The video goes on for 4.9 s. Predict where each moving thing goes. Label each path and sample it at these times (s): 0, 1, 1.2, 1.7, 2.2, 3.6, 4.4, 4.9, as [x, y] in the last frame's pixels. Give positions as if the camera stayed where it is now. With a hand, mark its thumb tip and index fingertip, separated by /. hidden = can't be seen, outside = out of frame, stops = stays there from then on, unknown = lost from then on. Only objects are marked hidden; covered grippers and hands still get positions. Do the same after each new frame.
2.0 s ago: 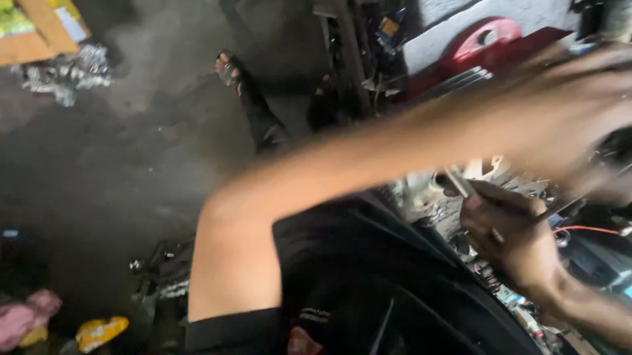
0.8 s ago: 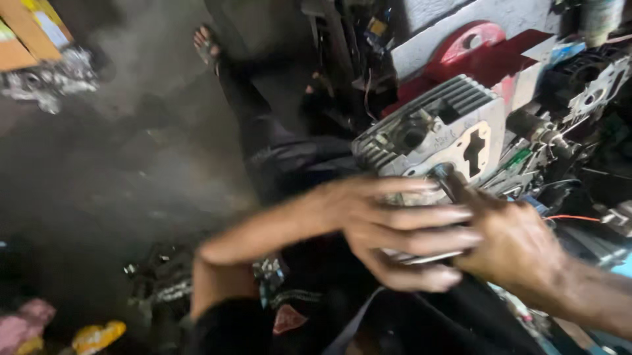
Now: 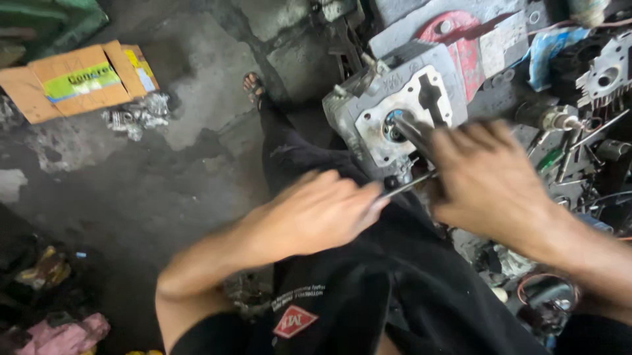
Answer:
metal T-handle valve seat cutter with blue head: [418, 141] [437, 177] [417, 133] [422, 178] [402, 159] [412, 160] [587, 229] [549, 231]
left hand: [381, 207]/[366, 200] [485, 156]/[424, 141] [390, 200]/[375, 190] [413, 231]/[423, 153] [481, 122]/[425, 112] [509, 70]/[505, 52] [407, 145]/[423, 124] [452, 159]/[468, 139]
right hand: [439, 183]/[436, 132] [511, 183]/[537, 138] [456, 165]/[454, 113] [431, 218]/[432, 183] [447, 173]/[441, 143] [484, 252]/[450, 161] [567, 272]/[524, 259] [550, 261]/[504, 263]

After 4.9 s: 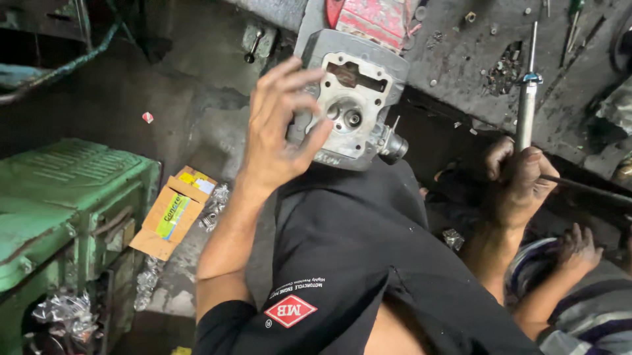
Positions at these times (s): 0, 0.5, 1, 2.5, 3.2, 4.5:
metal T-handle valve seat cutter with blue head: [525, 120] [556, 118] [581, 113] [425, 119] [328, 121] [266, 122]
left hand: [331, 129]/[318, 106] [301, 94]/[322, 103] [304, 110]/[305, 108] [165, 174]/[152, 161] [203, 142]/[199, 126] [192, 120]/[165, 98]
right hand: [539, 155]/[507, 183] [557, 167]/[527, 154] [596, 132]/[583, 95] [416, 123]/[426, 107] [352, 131]/[326, 105] [292, 97]/[281, 74]

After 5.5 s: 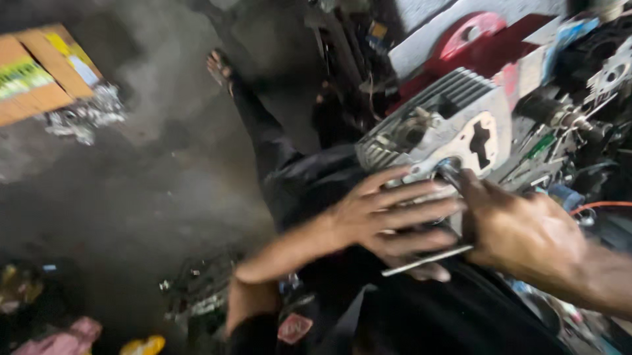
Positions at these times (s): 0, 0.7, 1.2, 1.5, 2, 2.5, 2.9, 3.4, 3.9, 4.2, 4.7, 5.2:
metal T-handle valve seat cutter with blue head: [458, 183] [447, 192] [438, 175] [473, 194] [421, 179] [428, 188] [433, 194] [581, 220] [590, 208] [576, 223] [526, 213] [513, 191]
left hand: [458, 264]/[473, 211] [472, 237]/[429, 227] [435, 262]/[415, 181] [570, 202]/[590, 139] [383, 247]/[371, 238] [514, 234]/[569, 178] [519, 205]/[560, 168] [266, 116]/[244, 100] [345, 176]/[344, 141] [382, 208]/[425, 181] [343, 139]/[320, 87] [261, 153]/[243, 142]
right hand: [472, 228]/[471, 197] [520, 219]/[538, 177] [459, 213]/[447, 170] [467, 210]/[445, 175] [448, 211]/[431, 164] [496, 192]/[444, 189] [470, 223]/[440, 216] [569, 252]/[544, 247] [576, 236]/[604, 216] [564, 247]/[584, 223] [505, 217]/[536, 208] [497, 193]/[527, 183]

